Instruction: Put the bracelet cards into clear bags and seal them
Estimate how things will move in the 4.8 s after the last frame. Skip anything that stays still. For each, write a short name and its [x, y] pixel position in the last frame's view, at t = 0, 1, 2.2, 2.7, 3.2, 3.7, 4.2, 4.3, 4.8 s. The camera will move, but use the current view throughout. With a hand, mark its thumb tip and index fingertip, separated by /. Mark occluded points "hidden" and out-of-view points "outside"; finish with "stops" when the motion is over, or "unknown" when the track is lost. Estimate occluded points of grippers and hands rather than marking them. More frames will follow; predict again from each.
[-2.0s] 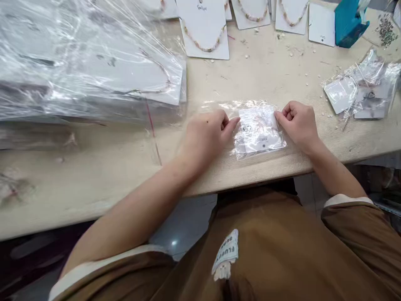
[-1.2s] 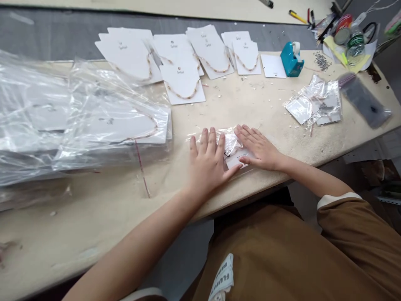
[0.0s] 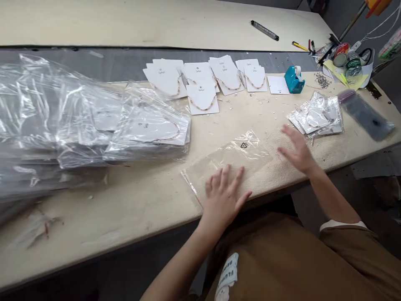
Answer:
clear self-seal bag: [227, 166] [242, 160] [228, 153] [219, 153] [220, 149] [219, 143] [221, 139] [220, 138] [224, 147]
small white card with beaded bracelet: [256, 78] [259, 75] [274, 186] [258, 171] [254, 162] [247, 148] [240, 137] [237, 137] [233, 140]
left hand: [247, 189]/[242, 168] [237, 194]/[238, 176] [238, 174]/[240, 177] [237, 173]/[239, 175] [233, 171]/[250, 161] [234, 153]/[242, 145] [229, 148]/[220, 149] [228, 147]/[218, 148] [228, 146]/[218, 146]
right hand: [277, 148]/[279, 128] [257, 72]/[265, 67] [284, 191]/[281, 191] [270, 174]/[261, 174] [263, 163]/[254, 161] [250, 153]/[245, 138] [250, 146]/[251, 144] [245, 150]/[249, 141] [246, 141]/[249, 141]

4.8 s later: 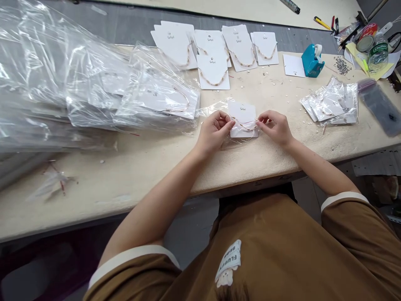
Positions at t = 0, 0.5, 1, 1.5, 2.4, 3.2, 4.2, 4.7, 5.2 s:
clear self-seal bag: [234, 124] [234, 126] [233, 125] [235, 129] [249, 119] [257, 133] [255, 136] stops
small white card with beaded bracelet: [242, 120] [232, 120] [234, 119] [236, 127] [245, 124] [258, 122] [257, 121] [258, 123] [257, 127]
left hand: [238, 123]/[227, 123] [227, 129]/[220, 119] [218, 125]/[220, 125] [221, 123]/[222, 124] [237, 95]/[230, 93] [260, 165]/[270, 158] [264, 166]/[275, 150] [265, 165]/[274, 150] [257, 201]/[262, 172]
right hand: [256, 122]/[258, 122] [246, 130]/[246, 118] [245, 102]/[243, 102] [237, 116]/[237, 112] [269, 92]/[270, 95] [286, 171]/[282, 171] [266, 177]/[262, 179] [277, 196]/[275, 201] unknown

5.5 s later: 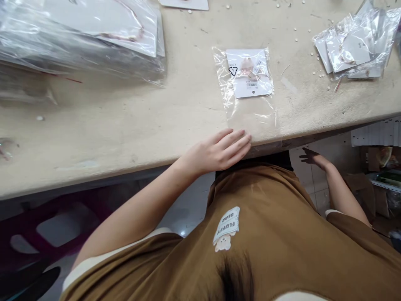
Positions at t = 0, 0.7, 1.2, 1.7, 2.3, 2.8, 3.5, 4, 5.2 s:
clear self-seal bag: [247, 94] [248, 110] [247, 88] [245, 90] [242, 86] [243, 87] [243, 80] [269, 92] [358, 45]
small white card with beaded bracelet: [249, 73] [249, 84] [248, 84] [248, 88] [245, 85] [244, 87] [249, 76] [272, 91] [358, 45]
left hand: [243, 149]/[249, 147] [237, 162]/[251, 159] [225, 80]/[230, 84] [215, 66]/[216, 39] [211, 61]/[214, 57] [249, 101]/[244, 58] [247, 116]/[249, 100] [235, 104]/[243, 105] [216, 32]/[205, 6]
right hand: [305, 152]/[304, 151] [278, 148]/[274, 150] [278, 74]/[279, 92] [263, 65]/[274, 79] [260, 62]/[270, 77] [239, 93]/[237, 59] [287, 69]/[277, 29] [286, 97]/[279, 95] [385, 74]/[390, 71]

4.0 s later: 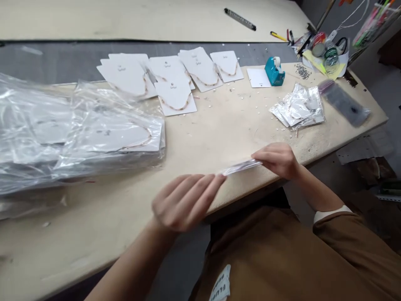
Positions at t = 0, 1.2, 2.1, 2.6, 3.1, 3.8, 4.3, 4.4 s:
clear self-seal bag: [239, 168] [292, 122] stops
small white card with beaded bracelet: [241, 168] [291, 122] stops
clear self-seal bag: hidden hidden hidden [244, 168] [158, 146] [184, 161] [176, 159] [195, 160]
white card with beaded bracelet: [175, 96] [175, 96] [175, 96] [175, 96] [175, 96] [179, 83] [260, 114] [276, 123]
left hand: [218, 179]/[224, 179] [203, 123]/[194, 109] [204, 122]/[196, 110] [243, 157]/[228, 120] [96, 160]/[87, 151] [204, 195]/[212, 181] [206, 186]/[208, 170] [235, 185]/[230, 168]
right hand: [257, 158]/[252, 157] [332, 111]/[335, 108] unknown

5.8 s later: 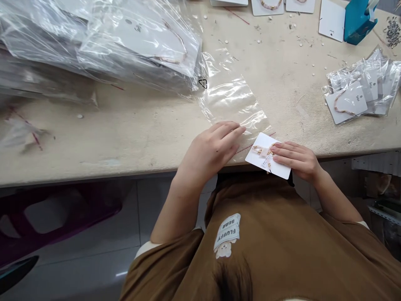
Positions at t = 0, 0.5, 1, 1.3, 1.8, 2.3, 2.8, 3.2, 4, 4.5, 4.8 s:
clear self-seal bag: [232, 102] [231, 99] [231, 100] [232, 103] [219, 100] [230, 103] [268, 102] hidden [259, 109] [255, 103] [256, 102]
white card with beaded bracelet: [268, 156] [268, 156] [264, 157] [263, 141] [255, 128] [256, 118] [275, 96] [303, 51] [253, 86] stops
left hand: [235, 141]/[248, 132] [234, 127]/[239, 128] [236, 132]/[241, 134] [244, 135]/[249, 132] [244, 133]/[262, 123] [241, 122]/[255, 110] [258, 65]/[274, 67] unknown
right hand: [285, 162]/[271, 160] [285, 162]/[271, 161] [279, 161]/[266, 163] [273, 151]/[259, 148] [266, 137]/[254, 130] [267, 130]/[266, 124] [348, 54]/[356, 50] unknown

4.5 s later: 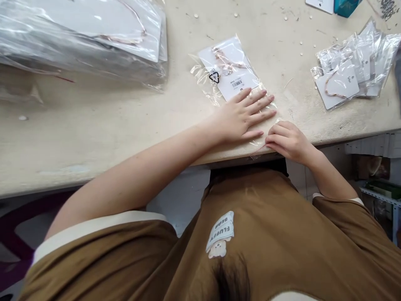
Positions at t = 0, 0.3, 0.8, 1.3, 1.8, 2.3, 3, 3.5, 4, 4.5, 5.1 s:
clear self-seal bag: [237, 90] [237, 90] [238, 93] [238, 94] [242, 117] [235, 112] [237, 105] [231, 105] [226, 104] [230, 93] [326, 81]
white card with beaded bracelet: [229, 69] [229, 69] [230, 70] [230, 73] [232, 88] [233, 96] [238, 101] [232, 102] [228, 104] [234, 94] [327, 82]
left hand: [263, 135]/[276, 114] [268, 136]/[276, 113] [266, 162]/[273, 128] [255, 155]/[260, 154] [250, 175]/[247, 174] [228, 159]/[232, 160] [201, 95]/[189, 64] [237, 104]/[227, 69] [234, 111]/[208, 68] [232, 125]/[242, 125] [217, 118]/[234, 108]
right hand: [266, 144]/[264, 145] [268, 144]/[268, 148] [344, 148]/[343, 152] [292, 167]/[290, 159] [292, 163]/[297, 166] [270, 141]/[269, 131] [238, 68]/[254, 84] [220, 97]/[215, 62] [223, 101]/[222, 68] [246, 127]/[239, 106] [372, 64]/[369, 63]

